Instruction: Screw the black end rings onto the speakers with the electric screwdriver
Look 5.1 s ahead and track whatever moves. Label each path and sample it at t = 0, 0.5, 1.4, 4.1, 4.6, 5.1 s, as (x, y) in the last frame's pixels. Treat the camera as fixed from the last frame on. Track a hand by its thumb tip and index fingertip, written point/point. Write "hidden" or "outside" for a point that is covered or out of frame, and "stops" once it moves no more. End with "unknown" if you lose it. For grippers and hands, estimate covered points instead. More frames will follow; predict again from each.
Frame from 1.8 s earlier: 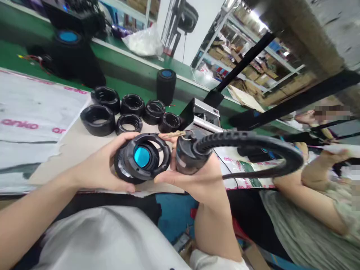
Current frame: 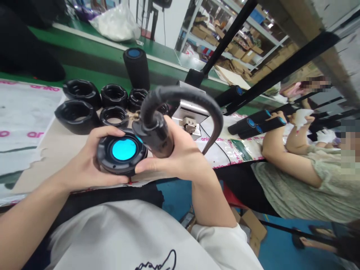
black corded electric screwdriver: (156, 135) (157, 148) (153, 145) hidden (233, 92) (232, 19)
black speaker with blue end: (123, 151) (125, 151) (124, 151) (157, 143) stops
black end ring: (122, 150) (124, 149) (123, 149) (156, 140) stops
left hand: (126, 179)/(120, 133) (133, 178)/(123, 119) (126, 179)/(126, 125) (162, 159)/(160, 123) (161, 158)/(158, 122) (162, 160)/(155, 118)
right hand: (127, 173)/(137, 125) (122, 180)/(136, 132) (127, 174)/(138, 133) unknown

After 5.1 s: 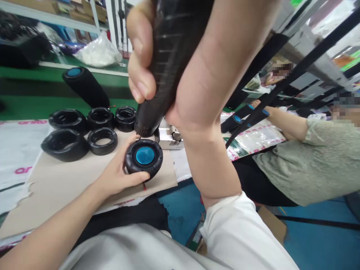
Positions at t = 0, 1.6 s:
black corded electric screwdriver: (169, 52) (211, 86)
right hand: outside/(162, 63) (235, 53)/(199, 82)

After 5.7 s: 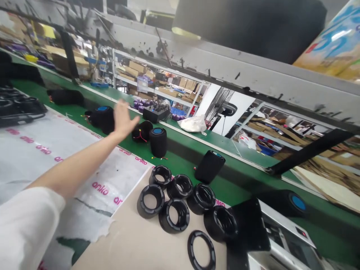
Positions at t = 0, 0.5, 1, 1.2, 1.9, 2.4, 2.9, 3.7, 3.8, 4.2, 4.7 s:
black corded electric screwdriver: hidden hidden (222, 253) (219, 247) outside outside (212, 255) (200, 242) (200, 243) (175, 266) outside
black speaker with blue end: (105, 120) (105, 158) (107, 233) (126, 253) (131, 252) (126, 253) (121, 255) (142, 266) (139, 264) (110, 239) (117, 239)
black end ring: (201, 251) (201, 251) (201, 251) (201, 251) (201, 251) (201, 251) (201, 251) (201, 251) (201, 251) outside outside

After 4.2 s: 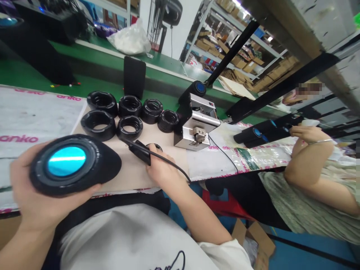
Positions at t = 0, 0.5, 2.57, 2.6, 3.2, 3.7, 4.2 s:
black corded electric screwdriver: (142, 153) (167, 155) (157, 153) (155, 153) (162, 153) (161, 148) (155, 147)
black speaker with blue end: (73, 164) (83, 162) (131, 158) stops
black end ring: (155, 149) (155, 162) (126, 158) stops
left hand: (100, 177)/(56, 139) (106, 178)/(63, 139) (141, 179)/(135, 129) (141, 179)/(135, 129) (140, 181)/(134, 131) (139, 184)/(140, 134) (139, 182)/(138, 135)
right hand: (152, 163)/(146, 155) (160, 166)/(166, 153) (131, 183)/(143, 141) (128, 184)/(140, 144) (132, 180)/(141, 140) (139, 173)/(146, 145) (143, 173)/(139, 142)

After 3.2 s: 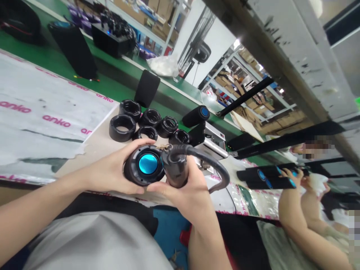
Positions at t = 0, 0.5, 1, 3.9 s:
black corded electric screwdriver: (175, 168) (175, 164) (170, 161) hidden
black speaker with loose wires: (20, 22) (20, 22) (20, 22) (126, 61)
left hand: (146, 189)/(152, 141) (146, 191)/(158, 146) (147, 190)/(156, 145) (129, 66)/(121, 54)
right hand: (144, 185)/(159, 151) (150, 181)/(161, 157) (154, 182)/(157, 152) unknown

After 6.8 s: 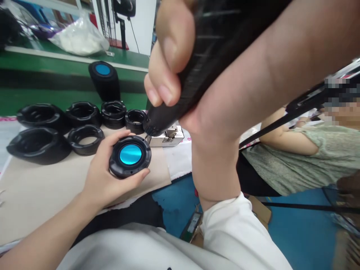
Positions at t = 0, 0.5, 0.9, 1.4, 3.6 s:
black corded electric screwdriver: (177, 74) (142, 57) (221, 70) (197, 98) hidden

